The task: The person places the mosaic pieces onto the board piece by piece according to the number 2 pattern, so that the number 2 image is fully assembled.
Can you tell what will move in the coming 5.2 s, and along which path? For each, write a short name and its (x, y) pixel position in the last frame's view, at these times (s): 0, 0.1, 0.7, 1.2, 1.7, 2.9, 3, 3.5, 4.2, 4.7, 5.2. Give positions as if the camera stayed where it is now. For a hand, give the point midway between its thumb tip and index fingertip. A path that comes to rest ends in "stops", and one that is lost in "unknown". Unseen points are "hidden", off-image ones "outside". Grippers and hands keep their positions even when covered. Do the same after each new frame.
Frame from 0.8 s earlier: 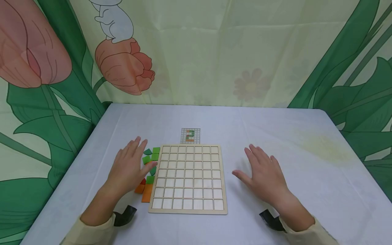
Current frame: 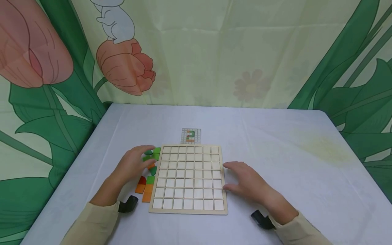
light green square tile: (157, 150) (157, 150) (157, 150) (156, 154) (157, 153) (160, 152) (163, 153) (174, 156) (180, 157) stops
left hand: (157, 155) (157, 154) (159, 151) (157, 153) (158, 154) (162, 153) (164, 153) (175, 157) (182, 157) stops
right hand: (228, 177) (227, 178) (224, 184) stops

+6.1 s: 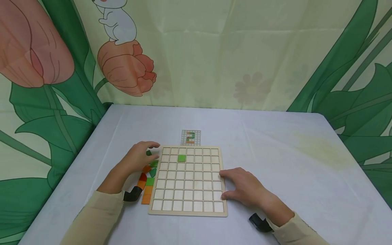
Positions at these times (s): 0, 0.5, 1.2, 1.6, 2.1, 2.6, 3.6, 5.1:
light green square tile: hidden (147, 161) (146, 160) (147, 161) (147, 161) (147, 158) (171, 157) (187, 159)
left hand: (161, 152) (149, 155) (147, 160) (147, 161) (147, 161) (148, 159) (173, 157) (189, 159)

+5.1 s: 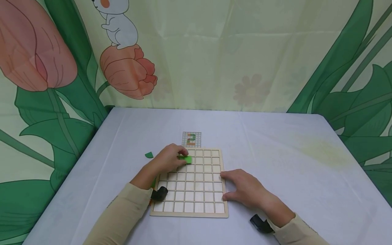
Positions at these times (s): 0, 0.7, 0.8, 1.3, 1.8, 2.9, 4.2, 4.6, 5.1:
left hand: (190, 160) (193, 160) (193, 160) (193, 160) (192, 155) (160, 148) (152, 157) (153, 154) (155, 153)

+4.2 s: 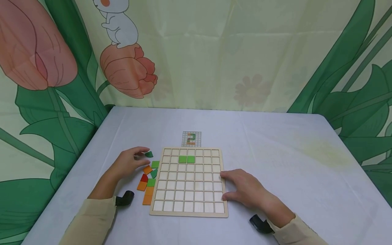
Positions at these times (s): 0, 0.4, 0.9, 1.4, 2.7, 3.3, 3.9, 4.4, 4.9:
dark green quarter-circle tile: (149, 154) (149, 154) (150, 153) (150, 153) (151, 153) (152, 153) (154, 153) (163, 150) (176, 151)
left hand: (152, 156) (153, 154) (155, 152) (155, 152) (156, 152) (154, 153) (155, 152) (163, 150) (177, 150)

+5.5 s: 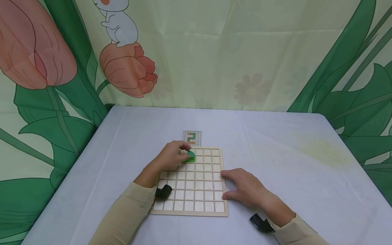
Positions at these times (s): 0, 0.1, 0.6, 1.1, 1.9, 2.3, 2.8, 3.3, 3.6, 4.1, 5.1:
dark green quarter-circle tile: (191, 154) (193, 155) (197, 157) stops
left hand: (193, 154) (195, 155) (200, 157) (201, 159) (202, 160) (195, 159) (183, 156) (171, 156) (163, 156) (157, 160) (158, 160)

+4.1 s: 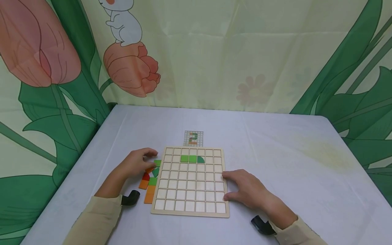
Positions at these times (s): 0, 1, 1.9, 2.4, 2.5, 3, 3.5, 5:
light green square tile: (157, 163) (156, 160) (155, 159) (155, 158) (155, 159) (156, 158) (156, 158) (183, 161)
left hand: (159, 159) (159, 160) (158, 158) (158, 158) (158, 157) (158, 156) (157, 158) (185, 163)

